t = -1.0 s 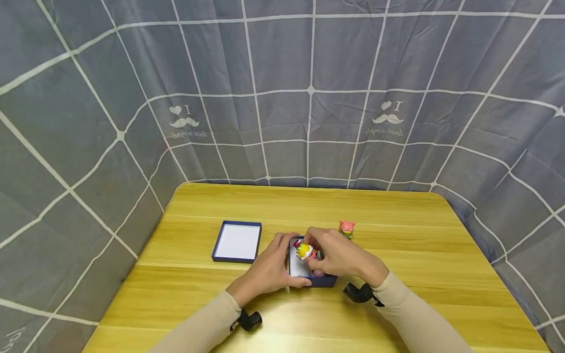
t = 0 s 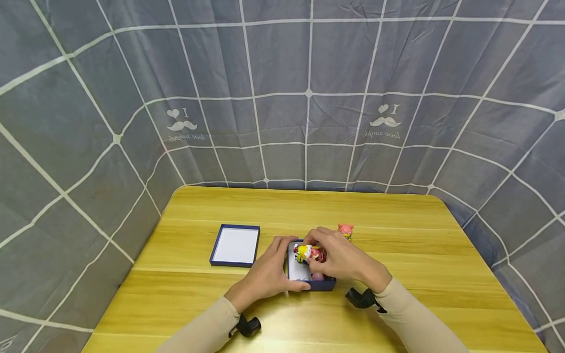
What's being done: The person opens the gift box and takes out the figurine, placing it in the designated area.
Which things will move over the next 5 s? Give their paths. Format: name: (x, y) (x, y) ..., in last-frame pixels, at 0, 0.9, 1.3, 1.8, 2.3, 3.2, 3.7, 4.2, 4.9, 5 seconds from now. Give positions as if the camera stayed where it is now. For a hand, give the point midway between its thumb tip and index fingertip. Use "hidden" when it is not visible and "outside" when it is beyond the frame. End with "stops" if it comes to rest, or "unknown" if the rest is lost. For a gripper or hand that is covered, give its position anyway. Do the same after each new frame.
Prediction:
red, white and yellow figurine: (312, 253) (317, 252) (320, 250) (325, 246) (332, 241) (354, 237) (362, 234) (370, 230) stops
right hand: (305, 255) (307, 254) (310, 252) (316, 248) (324, 243) (350, 237) (358, 234) (365, 229) stops

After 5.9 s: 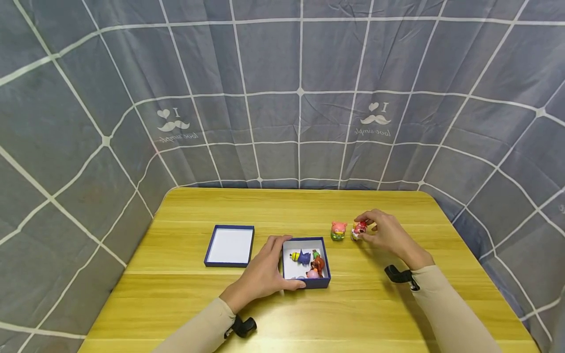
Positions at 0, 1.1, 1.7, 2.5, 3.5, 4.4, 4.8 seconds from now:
right hand: (354, 229) (343, 234) (329, 248) (315, 262) (313, 269) (312, 264) (312, 261)

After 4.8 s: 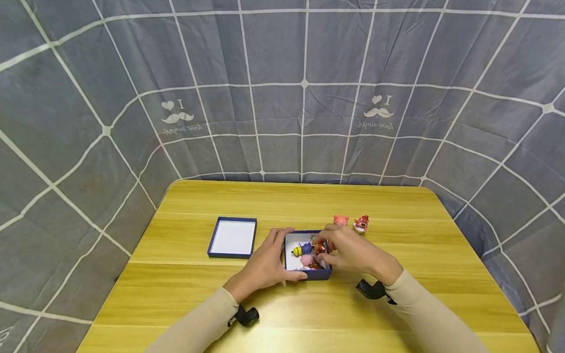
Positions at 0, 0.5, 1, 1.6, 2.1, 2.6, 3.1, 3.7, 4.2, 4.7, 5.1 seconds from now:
brown and green figurine: (320, 247) (319, 243) (319, 242) (323, 240) (328, 236) (329, 236) (331, 235) (337, 232) (345, 232) (354, 232) (362, 234)
right hand: (314, 252) (314, 249) (314, 247) (316, 247) (320, 243) (322, 239) (325, 238) (331, 234) (338, 235) (345, 234) (354, 231)

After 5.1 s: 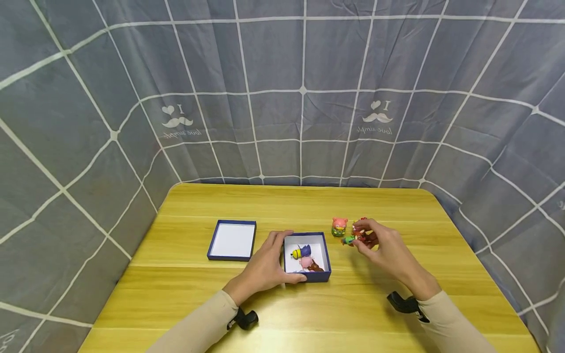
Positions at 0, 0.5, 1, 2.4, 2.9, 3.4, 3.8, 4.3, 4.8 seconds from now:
brown and green figurine: (360, 239) (365, 239) (371, 239) (379, 236) (381, 232) (380, 228) stops
right hand: (352, 236) (356, 239) (361, 237) (372, 235) (374, 231) (375, 227) stops

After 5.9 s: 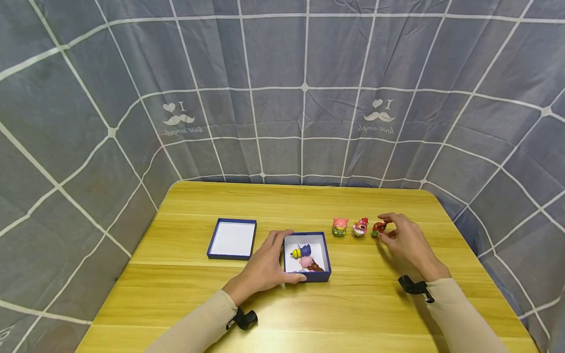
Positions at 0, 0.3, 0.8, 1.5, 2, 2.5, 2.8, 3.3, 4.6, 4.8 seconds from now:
right hand: (377, 227) (380, 227) (372, 233) (333, 240) (315, 243) (298, 249) (292, 252) stops

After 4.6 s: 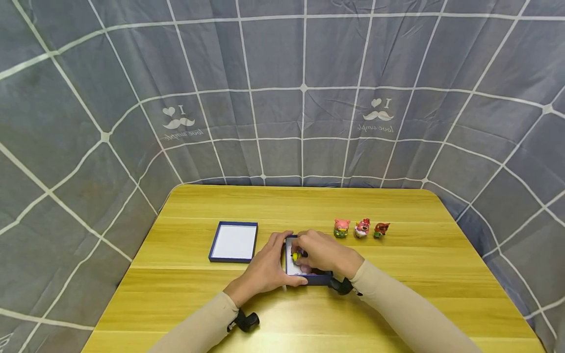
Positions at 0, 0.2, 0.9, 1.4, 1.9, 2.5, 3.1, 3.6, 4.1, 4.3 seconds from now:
blue and yellow figurine: (299, 255) (300, 254) (303, 249) (304, 246) (306, 244) (308, 243) (312, 242) (316, 240) stops
right hand: (293, 259) (293, 257) (294, 253) (295, 249) (296, 247) (297, 244) (302, 245) (304, 243) (309, 239) (311, 240)

